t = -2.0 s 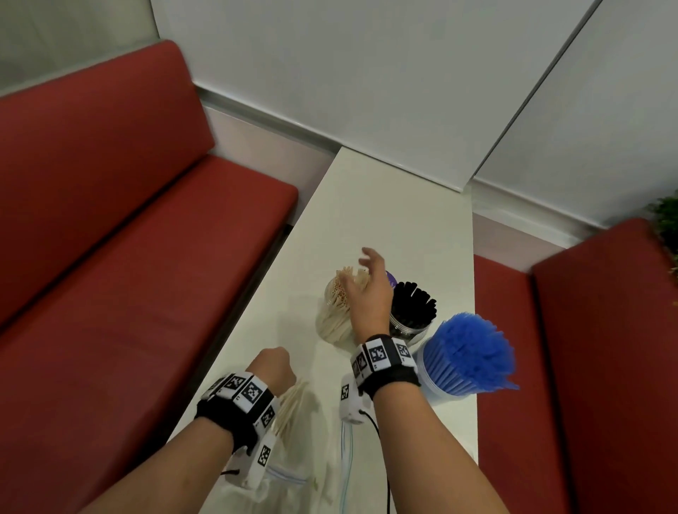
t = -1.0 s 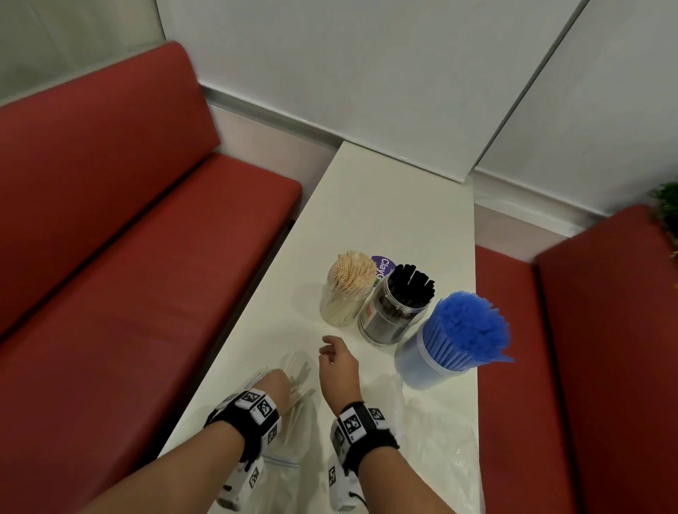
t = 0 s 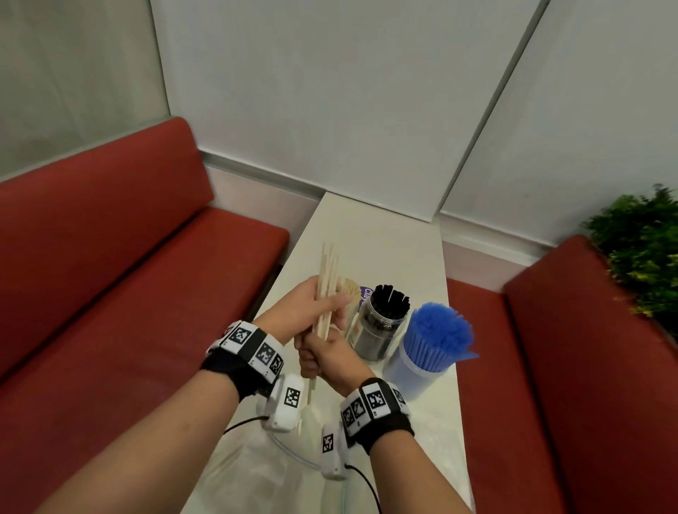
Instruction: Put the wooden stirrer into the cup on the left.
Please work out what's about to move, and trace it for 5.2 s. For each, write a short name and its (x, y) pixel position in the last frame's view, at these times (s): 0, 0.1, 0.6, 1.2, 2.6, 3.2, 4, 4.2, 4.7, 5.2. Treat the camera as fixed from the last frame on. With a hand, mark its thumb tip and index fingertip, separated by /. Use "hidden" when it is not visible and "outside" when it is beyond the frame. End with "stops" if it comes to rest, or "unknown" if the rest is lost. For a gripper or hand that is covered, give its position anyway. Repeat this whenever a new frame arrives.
clear cup of wooden stirrers: (350, 300) (350, 300) (350, 300) (350, 300) (350, 300) (332, 290) (335, 309) stops
bundle of wooden stirrers: (323, 313) (320, 306) (337, 261) (363, 281) (356, 286) (345, 288) hidden hidden hidden hidden
left hand: (348, 297)/(340, 299) (358, 289)/(348, 298) (372, 242)/(351, 273) (368, 291)/(352, 322) (318, 310)/(321, 319) (330, 302)/(323, 295) (306, 335)/(305, 348) (300, 393)/(293, 394) (261, 418)/(257, 411) (267, 444)/(257, 415)
right hand: (302, 341)/(300, 347) (304, 339)/(302, 341) (364, 301)/(328, 308) (364, 225)/(367, 260) (358, 277)/(358, 285) (347, 281)/(350, 288) (337, 283)/(333, 272) (321, 351)/(316, 358) (280, 437)/(281, 443) (280, 452)/(273, 448)

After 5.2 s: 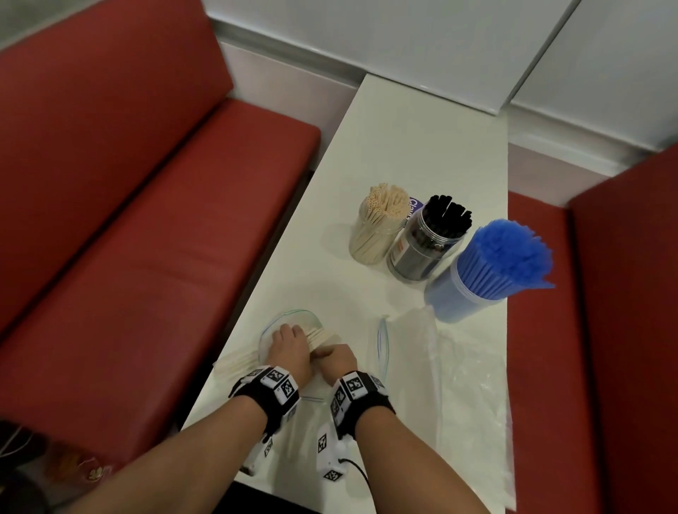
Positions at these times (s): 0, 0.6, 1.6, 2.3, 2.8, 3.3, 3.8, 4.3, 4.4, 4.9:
bundle of wooden stirrers: (288, 348) (291, 336) (297, 297) (297, 256) (338, 220) (382, 234) (437, 205) (410, 235) (406, 239) (393, 232)
clear zip plastic bag: (297, 406) (297, 406) (325, 386) (324, 383) (314, 390) stops
left hand: (304, 354)/(293, 326) (285, 343)/(290, 330) (304, 279)/(309, 289) (298, 225)/(303, 235) (360, 207)/(358, 233) (415, 242)/(400, 265) (394, 230)/(406, 271) (390, 242)/(405, 251) (387, 244)/(402, 253) (372, 248)/(374, 252)
right hand: (317, 363)/(310, 358) (357, 353)/(345, 323) (336, 362)/(338, 332) (323, 345)/(319, 339) (359, 313)/(352, 306) (416, 240)/(365, 255) (427, 167)/(427, 194) (390, 189)/(403, 204) (386, 194)/(401, 213) (381, 212)/(390, 224)

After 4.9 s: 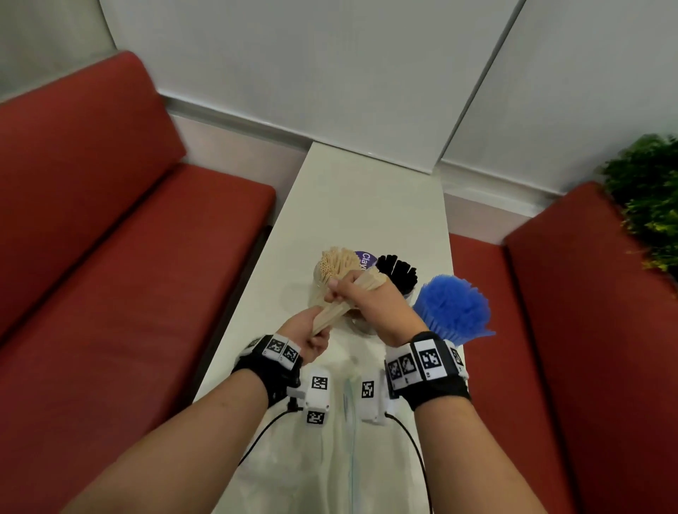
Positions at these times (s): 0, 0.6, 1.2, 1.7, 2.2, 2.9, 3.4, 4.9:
bundle of wooden stirrers: (345, 300) (349, 252) hidden hidden hidden hidden hidden hidden
clear zip plastic bag: (291, 466) (291, 466) (291, 466) (291, 466) (285, 421) (309, 381) (341, 307) (368, 352)
left hand: (328, 314)/(330, 319) (330, 276)/(325, 298) (326, 280)/(326, 299) (284, 324)/(273, 336) (253, 346)/(260, 347) (274, 305)/(264, 304) (319, 259)/(326, 264) (322, 344)/(322, 350)
right hand: (330, 285)/(339, 296) (338, 234)/(344, 247) (322, 259)/(325, 244) (325, 271)/(324, 251) (308, 426)/(316, 426) (342, 352)/(359, 342) (376, 314)/(394, 308) unknown

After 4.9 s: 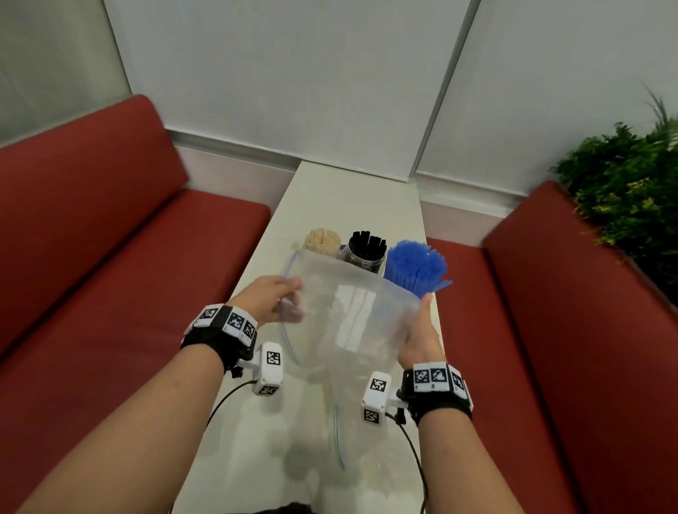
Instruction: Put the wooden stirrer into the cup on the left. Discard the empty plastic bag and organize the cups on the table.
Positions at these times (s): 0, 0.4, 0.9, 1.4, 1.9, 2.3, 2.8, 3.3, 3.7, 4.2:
clear zip plastic bag: (350, 316) (336, 332) (344, 325) (369, 306) (370, 288) (378, 296) (371, 400) (303, 355) (162, 292) (118, 423)
clear zip plastic bag: (387, 437) (387, 437) (387, 437) (387, 437) (387, 437) (387, 437) (391, 416) (308, 351) (151, 292) (120, 399)
left hand: (302, 284)/(304, 291) (316, 317)/(314, 320) (295, 273)/(289, 277) (369, 279)/(392, 313) (363, 260)/(367, 259) (349, 278)/(352, 279) (359, 398)/(355, 360) (325, 327)/(319, 335) (131, 267)/(165, 274) (71, 416)/(80, 411)

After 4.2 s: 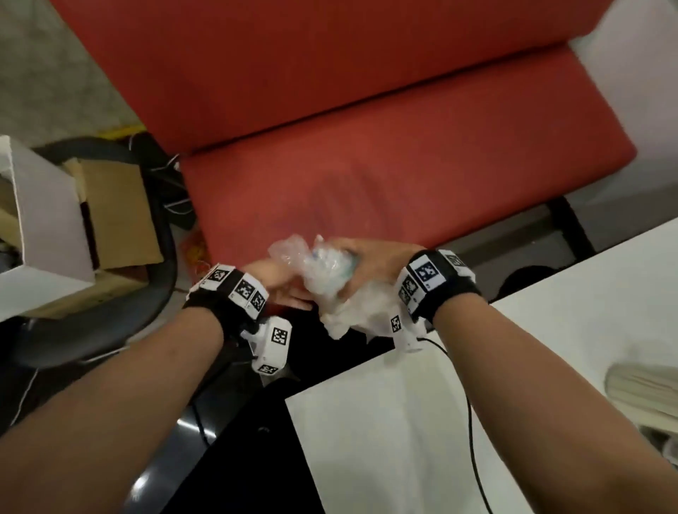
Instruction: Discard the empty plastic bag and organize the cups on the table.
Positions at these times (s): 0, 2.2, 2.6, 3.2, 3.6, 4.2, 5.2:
clear cup of wooden stirrers: (646, 392) (646, 392) (646, 392) (646, 392) (646, 392) (646, 392) outside
clear zip plastic bag: (328, 278) (319, 322) hidden hidden hidden hidden hidden
clear zip plastic bag: (355, 303) (319, 322) hidden hidden hidden hidden hidden
left hand: (315, 270)/(323, 275) (305, 315)/(304, 317) (407, 260)/(406, 260) outside outside outside outside

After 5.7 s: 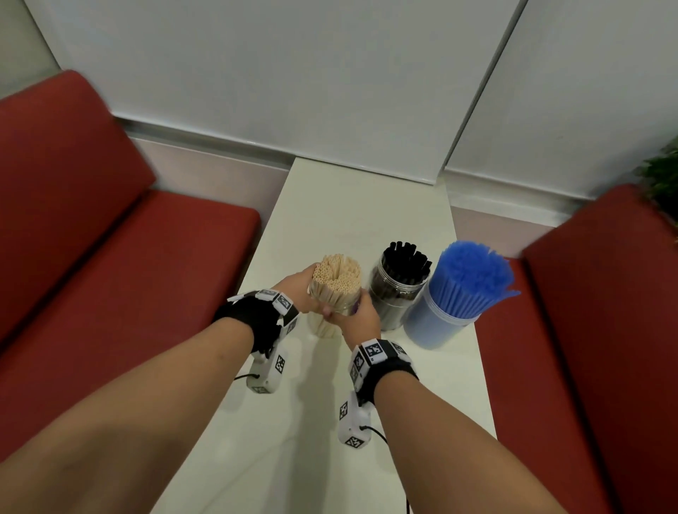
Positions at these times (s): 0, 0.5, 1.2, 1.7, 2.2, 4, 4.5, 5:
clear cup of wooden stirrers: (334, 293) (340, 280) stops
clear jar of black straws: (397, 286) (397, 286) (397, 286) (397, 286) (397, 286) hidden (393, 282) (391, 271)
cup of blue straws: (458, 294) (458, 294) (466, 286) (471, 284) (472, 293) (475, 283) stops
left hand: (328, 309)/(323, 263) (343, 356)/(328, 349) (486, 239)/(470, 222) (491, 244)/(480, 241) (489, 236)/(476, 224) unknown
right hand: (325, 310)/(350, 291) (369, 354)/(380, 345) (446, 305)/(498, 260) (445, 292)/(488, 255) (462, 305)/(517, 258) (384, 251)/(386, 250) (394, 232)/(392, 216) (382, 253)/(403, 228)

